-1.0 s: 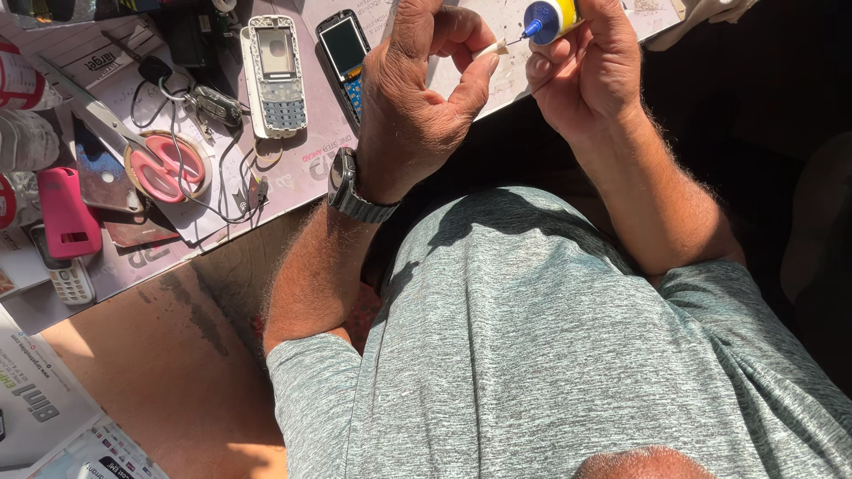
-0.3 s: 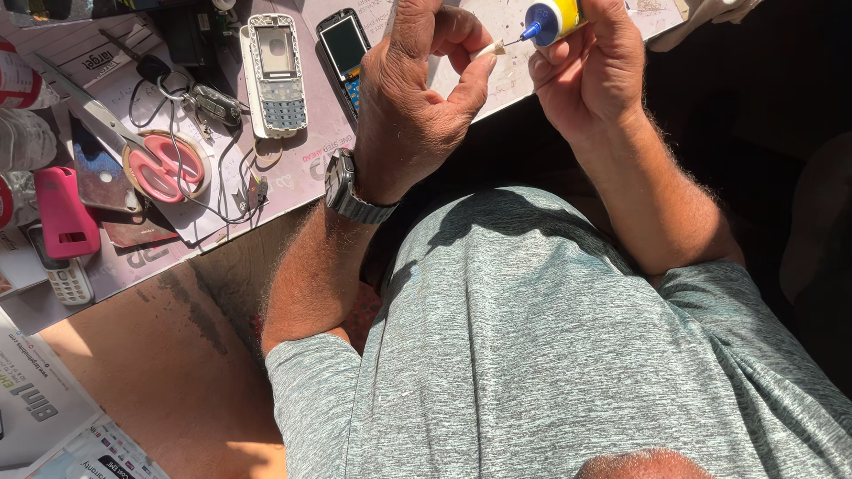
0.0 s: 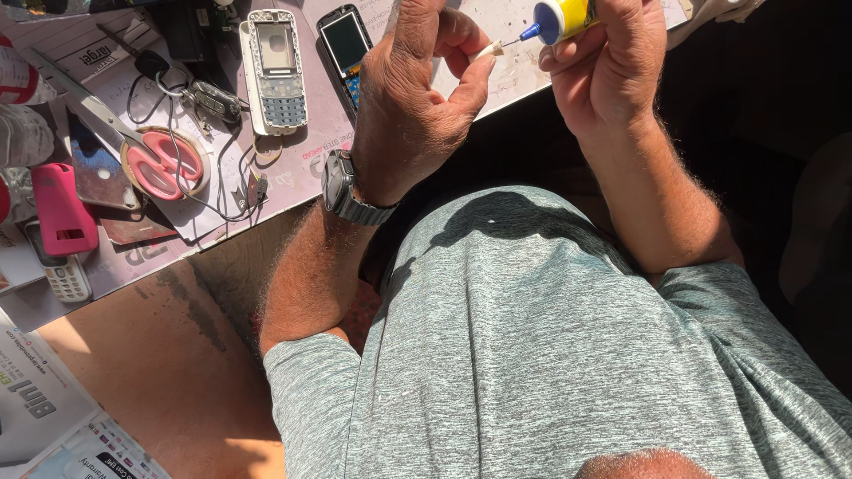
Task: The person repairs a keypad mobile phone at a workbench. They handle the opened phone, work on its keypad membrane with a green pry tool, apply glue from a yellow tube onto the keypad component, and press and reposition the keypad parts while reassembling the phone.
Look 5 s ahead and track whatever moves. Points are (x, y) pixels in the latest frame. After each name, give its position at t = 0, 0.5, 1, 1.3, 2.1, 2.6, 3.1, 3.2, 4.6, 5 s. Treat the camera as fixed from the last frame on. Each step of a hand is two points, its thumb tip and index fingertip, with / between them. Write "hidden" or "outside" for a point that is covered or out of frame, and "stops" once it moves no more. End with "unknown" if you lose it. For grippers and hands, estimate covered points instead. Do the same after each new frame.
yellow glue tube with blue nozzle: (566, 15) (583, 19) (574, 23) (574, 20) (555, 21) (562, 14) (549, 15) (548, 16) hidden hidden
white perforated keypad membrane: (490, 49) (485, 55) (493, 52) (491, 44) (483, 24) (484, 22) (484, 20) (475, 18) stops
left hand: (495, 59)/outside (490, 59)/outside (498, 64)/(475, 8) (497, 48)/outside (494, 65)/(461, 12) (487, 47)/outside (492, 58)/(446, 35) (489, 56)/(441, 24) (459, 69)/(450, 47) (437, 90)/(453, 63)
right hand: outside/(583, 1) (622, 0)/outside (598, 19)/(585, 2) (593, 21)/(576, 1) (575, 12)/outside (579, 12)/outside outside/(543, 5) outside/(545, 7) unknown

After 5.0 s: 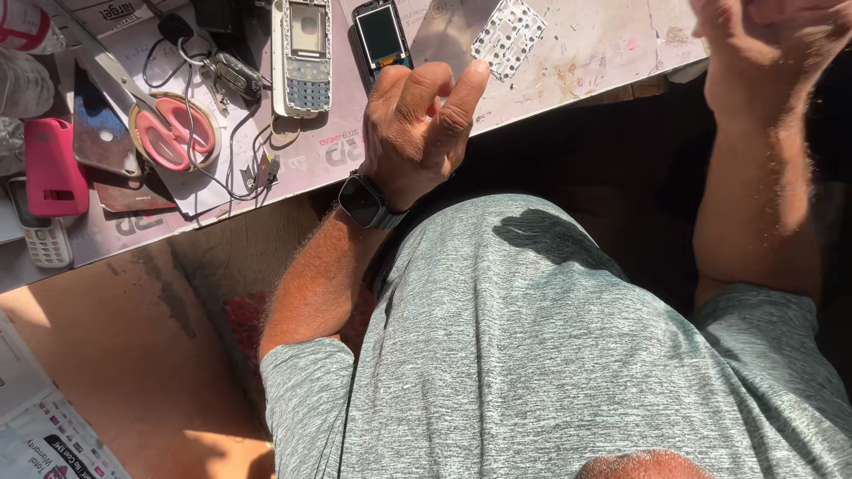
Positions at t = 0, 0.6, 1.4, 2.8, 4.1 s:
white perforated keypad membrane: (507, 37) (497, 63) (456, 87) (476, 110) (501, 127)
left hand: (457, 96)/(485, 73) (452, 108)/(474, 96) (419, 144)/(435, 121) (435, 149)/(449, 137) (457, 162)/(468, 144)
right hand: (671, 6)/outside (539, 61)/(545, 44) (520, 88)/(526, 85) (493, 102)/(478, 88) (500, 122)/(485, 106)

